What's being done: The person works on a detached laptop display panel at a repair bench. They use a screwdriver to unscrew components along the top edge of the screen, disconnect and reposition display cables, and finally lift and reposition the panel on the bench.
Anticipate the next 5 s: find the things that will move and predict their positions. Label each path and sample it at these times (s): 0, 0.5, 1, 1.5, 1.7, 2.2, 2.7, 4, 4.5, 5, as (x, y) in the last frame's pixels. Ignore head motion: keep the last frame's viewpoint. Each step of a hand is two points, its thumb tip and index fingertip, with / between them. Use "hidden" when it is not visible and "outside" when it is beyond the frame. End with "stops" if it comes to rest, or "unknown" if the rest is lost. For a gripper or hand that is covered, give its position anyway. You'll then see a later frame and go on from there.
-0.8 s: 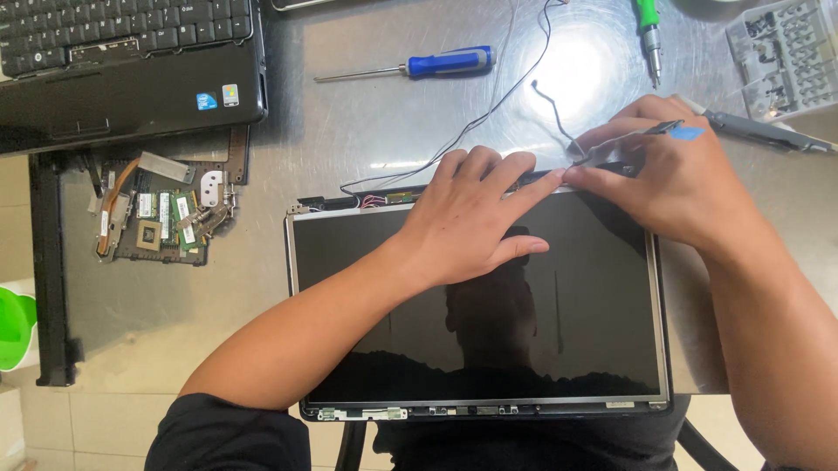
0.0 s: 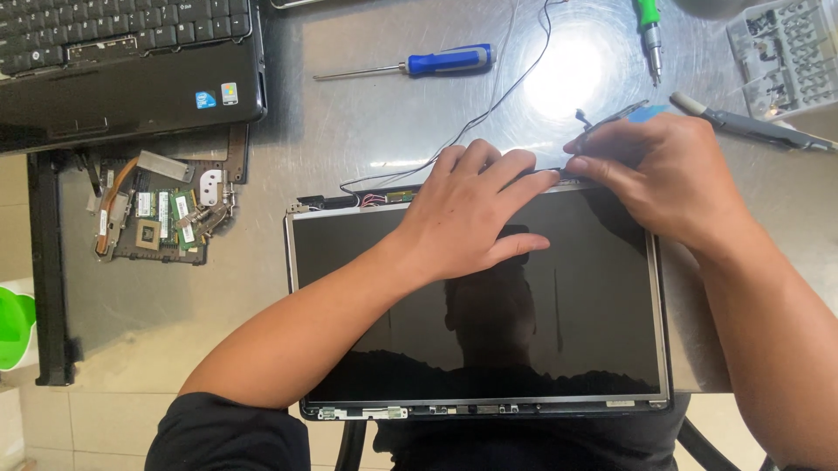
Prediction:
flat display cable with blue tab: (598, 127) (570, 136) (588, 105) (593, 124) (598, 122) (590, 122) (613, 124) (616, 119) (616, 130) (594, 119)
right hand: (572, 161)/(578, 151) (562, 169)/(575, 151) (566, 156)/(590, 150) (564, 171)/(575, 159) (564, 169)/(575, 159) (563, 170)/(571, 155) (563, 167)/(573, 164) (582, 146)/(586, 151) (587, 133)/(592, 135) (567, 163)/(583, 153)

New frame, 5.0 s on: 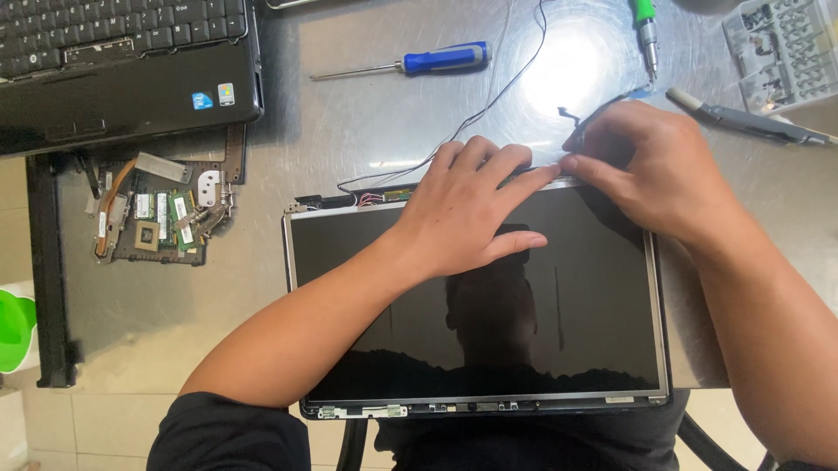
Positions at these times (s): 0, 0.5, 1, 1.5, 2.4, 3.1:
laptop display panel: (475, 298) (475, 298) (475, 298) (475, 298) (501, 336) (494, 379)
flat display cable with blue tab: (592, 116) (609, 124) (603, 109) (604, 101) (529, 143) (555, 172)
left hand: (542, 239)/(548, 166) (543, 239)/(541, 177) (542, 238)/(542, 175) (545, 230)/(553, 160) outside (336, 411)/(365, 384)
right hand: (565, 161)/(581, 150) (562, 166)/(577, 161) (559, 161)/(583, 159) (563, 150)/(585, 143) (524, 164)/(552, 160) (655, 374)/(678, 319)

